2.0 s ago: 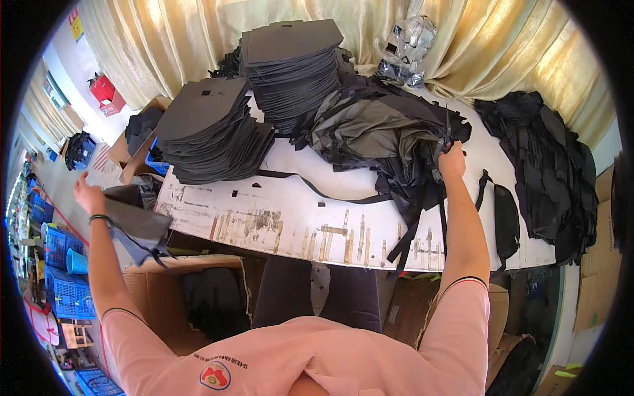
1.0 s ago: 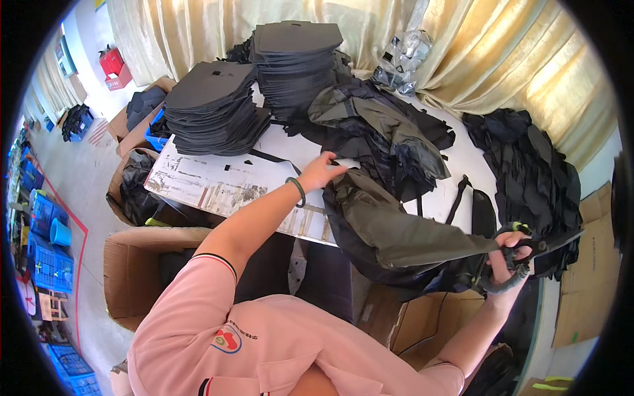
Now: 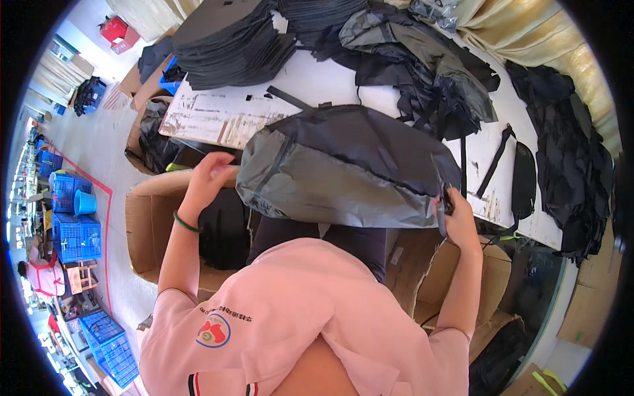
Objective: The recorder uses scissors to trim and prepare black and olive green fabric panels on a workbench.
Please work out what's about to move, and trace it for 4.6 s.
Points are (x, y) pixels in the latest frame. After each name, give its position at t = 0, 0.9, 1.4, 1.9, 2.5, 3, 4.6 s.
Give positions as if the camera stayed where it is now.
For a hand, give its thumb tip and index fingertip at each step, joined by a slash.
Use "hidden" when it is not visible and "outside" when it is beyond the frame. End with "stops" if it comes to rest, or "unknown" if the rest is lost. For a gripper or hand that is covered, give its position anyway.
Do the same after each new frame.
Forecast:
scissors: (444, 201) (416, 178) (414, 180) (416, 204) (416, 209) (418, 214) (336, 169)
olive and black fabric panel: (345, 170) (338, 168) (326, 161) (330, 165) (328, 164) (332, 164) (285, 196)
left hand: (235, 174)/(232, 161) (268, 126)/(267, 126) (384, 198)/(385, 188) (383, 206)/(381, 196) unknown
right hand: (438, 211)/(441, 201) (401, 192)/(407, 184) (395, 197)/(403, 188) (430, 224)/(439, 207) (420, 232)/(437, 214) (429, 231)/(440, 216) (342, 189)/(354, 168)

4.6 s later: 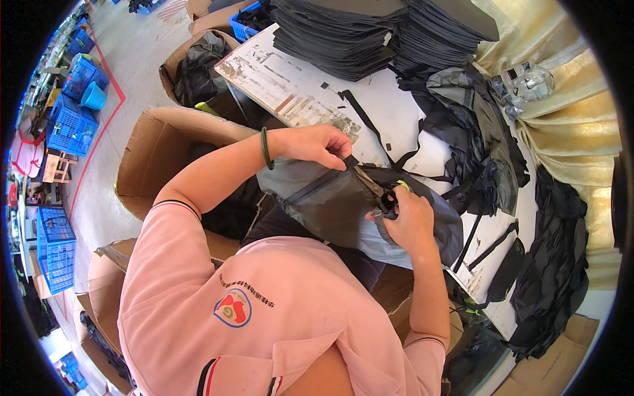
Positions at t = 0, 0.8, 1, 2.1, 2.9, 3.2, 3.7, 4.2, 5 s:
scissors: (380, 194) (424, 225) (443, 231) (445, 222) (458, 225) (454, 205) (516, 187) (539, 199) (437, 281)
olive and black fabric panel: (352, 208) (365, 194) (365, 178) (365, 145) (219, 56) (175, 51) (197, 66) stops
olive and black fabric panel: (474, 124) (474, 124) (474, 124) (474, 124) (474, 124) (474, 124) (474, 124) (487, 141) (378, 197)
left hand: (343, 170)/(339, 163) (356, 138)/(353, 132) (372, 110)/(369, 106) (394, 210)/(395, 208) (202, 5)/(200, 2) (189, 5)/(184, 3) (379, 111)/(386, 103) (439, 81)/(431, 80) (302, 89)/(300, 93)
right hand: (376, 214)/(396, 201) (412, 233)/(425, 223) (432, 235)/(446, 224) (434, 227)/(446, 225) (443, 221)/(452, 219) (441, 205)/(453, 203) (505, 193)/(515, 195) (529, 193)/(536, 196) (429, 288)/(434, 279)

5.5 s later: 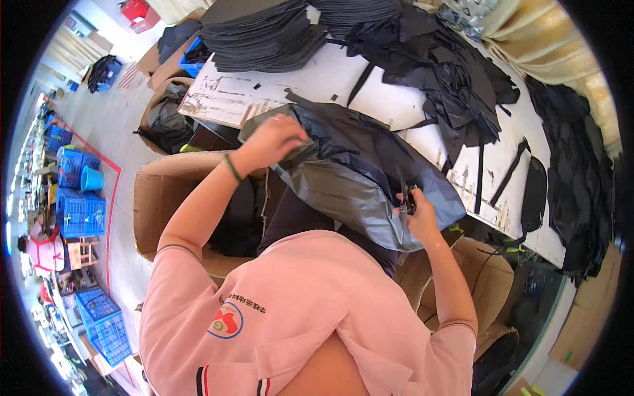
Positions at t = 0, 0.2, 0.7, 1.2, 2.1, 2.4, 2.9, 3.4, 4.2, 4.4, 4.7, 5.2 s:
scissors: (408, 200) (405, 203) (432, 194) (428, 188) (433, 220) (432, 222) (434, 228) (433, 230) (412, 212) (430, 204) (436, 197) (380, 184)
olive and black fabric panel: (352, 173) (351, 173) (355, 175) (353, 176) (342, 178) (341, 179) (342, 180) (343, 181) (319, 179) (344, 192) (339, 191) (327, 194)
left hand: (298, 144)/(302, 135) (314, 156)/(319, 147) (288, 133)/(281, 126) (310, 135)/(303, 125) (398, 219)/(396, 212) (398, 219)/(395, 212) (397, 221)/(395, 213) (398, 222)/(394, 214) (393, 220)/(394, 208) (319, 191)/(316, 174) (296, 191)/(294, 179) (317, 185)/(319, 175)
right hand: (399, 210)/(407, 199) (397, 215)/(406, 201) (413, 211)/(422, 202) (414, 203)/(421, 194) (437, 242)/(453, 221) (441, 242)/(453, 224) (447, 245)/(451, 229) (444, 247)/(449, 231) (409, 225)/(416, 212) (419, 219)/(428, 209) (425, 211)/(435, 202) (384, 207)/(398, 182)

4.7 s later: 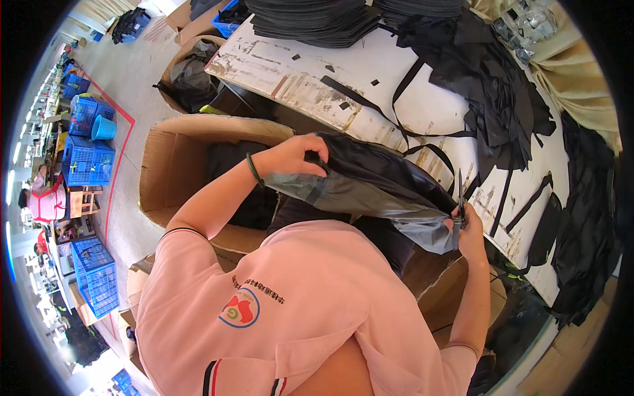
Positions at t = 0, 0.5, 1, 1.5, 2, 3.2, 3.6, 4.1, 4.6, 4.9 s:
scissors: (460, 211) (412, 189) (407, 188) (410, 193) (423, 192) (415, 208) (417, 210) (481, 221) (514, 141) (495, 190)
olive and black fabric panel: (367, 185) (358, 189) (361, 192) (362, 194) (364, 190) (364, 189) (363, 190) (383, 175) (425, 117) (424, 115)
left hand: (322, 176)/(322, 163) (349, 177)/(352, 167) (355, 182)/(356, 174) (356, 184)/(357, 176) (364, 173)/(360, 172) (369, 165)/(367, 171) (370, 162)/(367, 169) (373, 109)/(372, 110) (404, 50)/(400, 36) (364, 118)/(361, 108)
right hand: (446, 222)/(457, 216) (411, 213)/(431, 192) (411, 212)/(427, 190) (413, 215)/(430, 198) (416, 217)/(437, 195) (409, 229)/(427, 209) (410, 232)/(430, 209) (462, 226)/(476, 215) (511, 148)/(520, 136) (486, 193)/(499, 186)

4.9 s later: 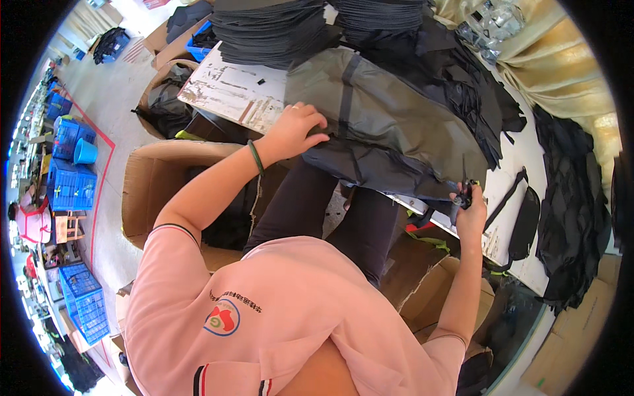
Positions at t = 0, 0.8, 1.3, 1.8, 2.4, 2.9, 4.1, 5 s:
scissors: (464, 193) (462, 193) (464, 201) (478, 221) (457, 219) (448, 226) (476, 209) (500, 202)
olive and black fabric panel: (384, 129) (379, 130) (376, 135) (374, 141) (364, 141) (363, 143) (148, 60) (178, 71)
left hand: (325, 137)/(322, 128) (286, 133)/(284, 128) (324, 157)/(325, 143) (410, 200)/(413, 196) (409, 209)/(408, 203) (408, 210)/(409, 203) (115, 29)/(112, 29) outside/(457, 9)
right hand: (455, 197)/(467, 189) (451, 197)/(458, 189) (447, 201)/(453, 200) (447, 220)/(456, 218) (432, 227)/(442, 218) (429, 243)/(453, 231) (477, 204)/(482, 210) (491, 226)/(503, 227)

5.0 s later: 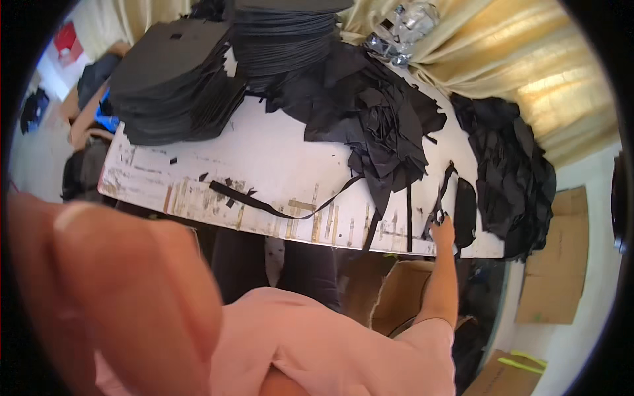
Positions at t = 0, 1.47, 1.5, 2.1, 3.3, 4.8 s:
scissors: (438, 216) (482, 226) (482, 226) (482, 226) hidden hidden
black fabric panel: (342, 104) (342, 104) (342, 104) (355, 132) (170, 151) (339, 248)
left hand: (413, 134)/(411, 130) (497, 306)/(477, 306) (501, 296)/(478, 296) (309, 138)/(299, 108) (353, 117)/(375, 110) (358, 251)/(356, 191)
right hand: (434, 230)/(445, 226) (328, 134)/(340, 109) (329, 138)/(340, 114) (346, 92)/(351, 91) (558, 200)/(549, 77) (404, 199)/(406, 193)

